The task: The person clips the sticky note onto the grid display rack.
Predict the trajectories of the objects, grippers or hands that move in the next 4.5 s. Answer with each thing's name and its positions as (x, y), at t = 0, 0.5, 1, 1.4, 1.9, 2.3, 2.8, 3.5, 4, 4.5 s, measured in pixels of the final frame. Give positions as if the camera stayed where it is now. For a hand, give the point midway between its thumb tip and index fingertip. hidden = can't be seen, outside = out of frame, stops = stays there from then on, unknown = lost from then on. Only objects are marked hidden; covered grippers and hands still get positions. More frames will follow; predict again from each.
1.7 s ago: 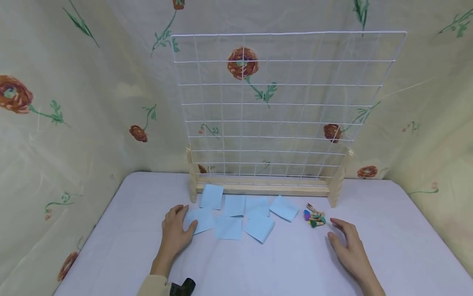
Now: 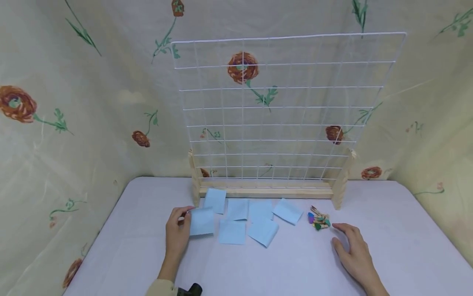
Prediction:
light blue sticky note: (202, 221) (212, 213) (212, 206) (211, 205) (210, 205) (212, 205) (220, 203) (220, 196) (224, 179) (225, 168)
wooden clip with dark green heart: (320, 227) (320, 227) (320, 227) (319, 228) (323, 236) (324, 240) (324, 242) (323, 241) (312, 235) (298, 226)
left hand: (204, 206) (213, 196) (209, 192) (209, 191) (208, 192) (211, 190) (219, 190) (221, 186) (225, 170) (226, 159)
right hand: (335, 224) (332, 224) (322, 223) (322, 225) (322, 229) (323, 233) (322, 235) (323, 236) (315, 227) (302, 218)

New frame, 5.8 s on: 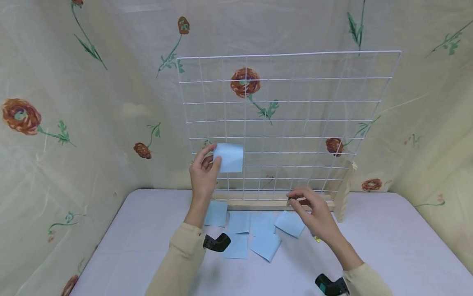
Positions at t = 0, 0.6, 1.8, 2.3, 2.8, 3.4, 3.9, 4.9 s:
light blue sticky note: (229, 158) (231, 147) (232, 136) (232, 132) (235, 126) (231, 116) (231, 111) (230, 103)
wooden clip with dark green heart: (290, 201) (286, 188) (281, 172) (278, 158) (277, 146) (276, 136) (273, 130) (266, 121)
left hand: (228, 152) (229, 142) (230, 132) (230, 128) (231, 123) (227, 113) (228, 108) (227, 101)
right hand: (295, 196) (291, 185) (287, 169) (284, 158) (283, 146) (282, 136) (279, 130) (272, 121)

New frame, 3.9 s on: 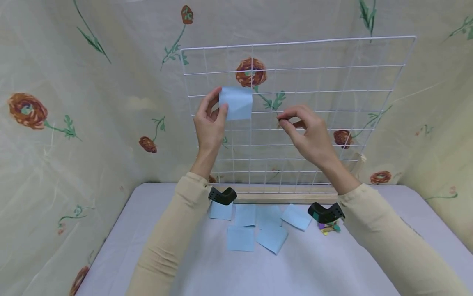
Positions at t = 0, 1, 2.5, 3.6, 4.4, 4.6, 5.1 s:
light blue sticky note: (236, 104) (235, 96) (239, 94) (240, 91) stops
wooden clip with dark green heart: (279, 123) (272, 113) (271, 100) (264, 91) (255, 77) (253, 72) (250, 67)
left hand: (233, 100) (232, 93) (234, 91) stops
right hand: (286, 123) (279, 113) (281, 99) (272, 92) (263, 78) (262, 74) (260, 68)

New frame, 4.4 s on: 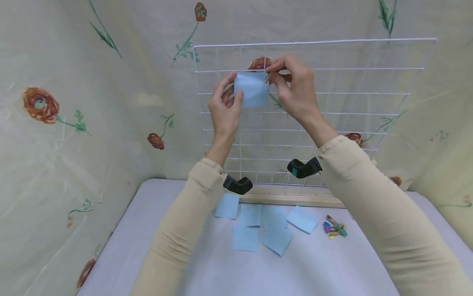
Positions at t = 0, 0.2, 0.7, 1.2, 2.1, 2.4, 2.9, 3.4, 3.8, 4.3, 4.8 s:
wooden clip with dark green heart: (268, 76) (266, 71) (263, 66) stops
right hand: (276, 78) (275, 74) (273, 68) (270, 66) (268, 68) (267, 68) (267, 67) (267, 69) (271, 65) (276, 72) (285, 87)

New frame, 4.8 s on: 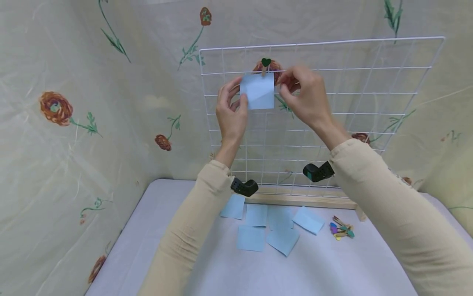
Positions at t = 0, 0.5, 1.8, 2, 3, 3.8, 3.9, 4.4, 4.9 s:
left hand: (251, 91) (250, 96) (253, 120) (254, 126) (258, 157) (246, 178) (246, 182) (247, 202) (249, 212)
right hand: (289, 88) (300, 101) (327, 135) (330, 145) (334, 181) (343, 201) (346, 202) (354, 212) (357, 217)

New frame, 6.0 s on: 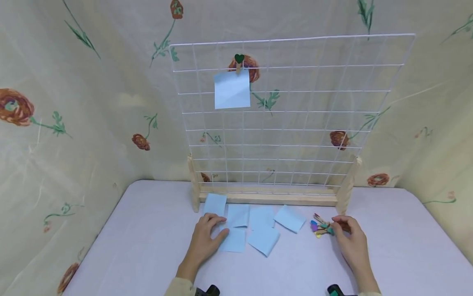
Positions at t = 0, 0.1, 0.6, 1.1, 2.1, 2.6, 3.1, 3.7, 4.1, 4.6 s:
light blue sticky note: (234, 240) (234, 240) (233, 241) (231, 237) (227, 236) (223, 229) stops
left hand: (237, 220) (238, 220) (238, 226) (236, 221) (233, 217) (227, 209) stops

